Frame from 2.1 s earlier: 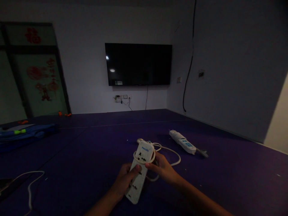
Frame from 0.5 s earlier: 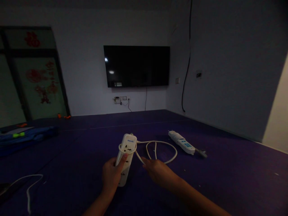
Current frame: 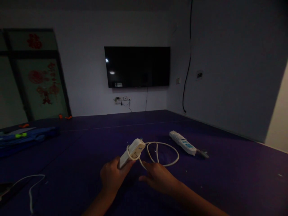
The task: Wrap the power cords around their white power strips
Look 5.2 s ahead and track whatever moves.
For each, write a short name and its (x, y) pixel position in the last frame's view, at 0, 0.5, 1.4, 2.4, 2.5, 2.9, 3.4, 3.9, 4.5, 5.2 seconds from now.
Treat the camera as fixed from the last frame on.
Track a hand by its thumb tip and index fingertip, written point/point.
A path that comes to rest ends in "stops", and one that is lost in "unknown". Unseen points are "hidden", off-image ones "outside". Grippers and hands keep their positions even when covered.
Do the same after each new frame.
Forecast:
white power strip with white cord: (128, 157) (134, 161) (138, 159) (139, 163) (139, 163) (140, 161) (139, 160) (137, 157) (135, 157) (136, 159)
left hand: (132, 161)/(122, 163) (138, 167)/(126, 167) (135, 168)/(135, 156) (132, 176)/(135, 156) (132, 175)/(135, 157) (129, 175)/(137, 156) (128, 175)/(137, 154) (126, 170)/(136, 150) (124, 171)/(136, 150) (125, 174)/(137, 152)
right hand: (141, 180)/(140, 170) (137, 178)/(136, 177) (142, 164)/(148, 176) (144, 176)/(140, 163) (144, 176)/(140, 164) (145, 174)/(141, 163) (144, 170)/(144, 163) (143, 161)/(141, 160) (148, 171)/(141, 170) (146, 168)/(143, 167)

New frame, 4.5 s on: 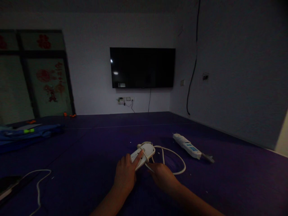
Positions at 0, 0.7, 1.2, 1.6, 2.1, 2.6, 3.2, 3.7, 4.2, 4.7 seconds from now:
white power strip with white cord: (140, 157) (141, 160) (142, 160) (143, 160) (142, 162) (142, 165) (142, 165) (140, 160) (138, 154) (142, 154)
left hand: (129, 170)/(141, 151) (130, 174)/(142, 153) (131, 176)/(144, 155) (140, 173)/(140, 153) (131, 155)/(133, 152) (134, 160)/(145, 162) (136, 160)/(148, 165) (135, 158)/(140, 154) (135, 157)/(132, 150) (141, 164)/(134, 150)
right hand: (152, 172)/(146, 171) (150, 170)/(147, 168) (149, 170)/(144, 156) (150, 167)/(145, 156) (153, 162)/(149, 151) (153, 163)/(149, 153) (154, 164)/(148, 154) (151, 157)/(152, 163) (152, 158)/(154, 166) (152, 159)/(152, 166)

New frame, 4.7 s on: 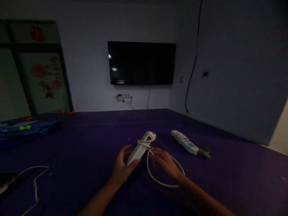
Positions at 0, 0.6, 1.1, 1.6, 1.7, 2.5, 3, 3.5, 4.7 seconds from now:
white power strip with white cord: (140, 150) (143, 152) (146, 153) (145, 155) (145, 155) (138, 152) (133, 148) (138, 148) (147, 154)
left hand: (139, 160)/(131, 146) (143, 166)/(136, 148) (142, 166)/(137, 150) (147, 173)/(139, 153) (146, 174)/(139, 153) (140, 166)/(133, 151) (134, 159)/(129, 148) (132, 161)/(131, 145) (139, 167)/(146, 157)
right hand: (150, 155)/(150, 162) (147, 155)/(145, 155) (145, 158)/(144, 152) (145, 162)/(144, 157) (146, 161)/(144, 158) (149, 152)/(149, 164) (153, 150)/(156, 164) (154, 148)/(151, 162) (151, 147)/(157, 165)

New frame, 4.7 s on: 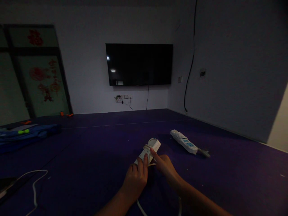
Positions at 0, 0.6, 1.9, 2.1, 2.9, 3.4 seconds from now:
white power strip with white cord: (147, 155) (148, 152) (139, 159) (134, 154) (135, 150) (138, 151)
left hand: (139, 169)/(145, 158) (143, 169)/(146, 154) (129, 155)/(150, 170) (125, 151)/(144, 162) (128, 151)/(141, 156) (134, 154)/(139, 163)
right hand: (150, 148)/(156, 165) (153, 147)/(157, 162) (156, 149)/(153, 168) (154, 148)/(152, 168) stops

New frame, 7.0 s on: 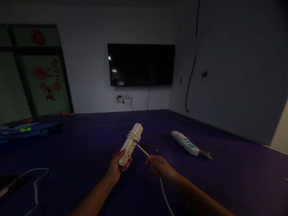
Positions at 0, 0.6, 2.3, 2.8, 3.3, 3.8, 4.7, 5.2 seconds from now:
white power strip with white cord: (130, 145) (140, 150) (146, 154) (146, 153) (142, 161) (133, 149) (136, 148) (141, 150)
left hand: (126, 149)/(131, 153) (139, 163)/(136, 151) (143, 173)/(136, 149) (128, 150)/(142, 157) (131, 157)/(150, 177) (127, 155)/(138, 160) (137, 162)/(134, 157) (136, 166)/(132, 154)

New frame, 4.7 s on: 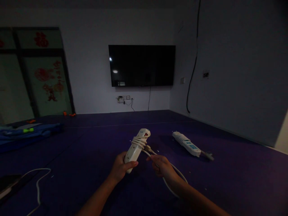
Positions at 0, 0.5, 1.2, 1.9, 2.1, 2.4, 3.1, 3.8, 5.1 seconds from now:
white power strip with white cord: (136, 149) (142, 150) (147, 154) (147, 154) (146, 154) (143, 158) (135, 148) (139, 151) (145, 152)
left hand: (137, 162)/(134, 158) (137, 167)/(132, 154) (137, 171)/(135, 152) (132, 153)/(135, 152) (128, 150)/(142, 162) (131, 158)/(143, 169) (128, 154)/(134, 157) (137, 162)/(135, 155) (138, 165)/(136, 150)
right hand: (150, 155)/(148, 161) (146, 159)/(145, 166) (155, 150)/(149, 165) (155, 150)/(151, 164) unknown

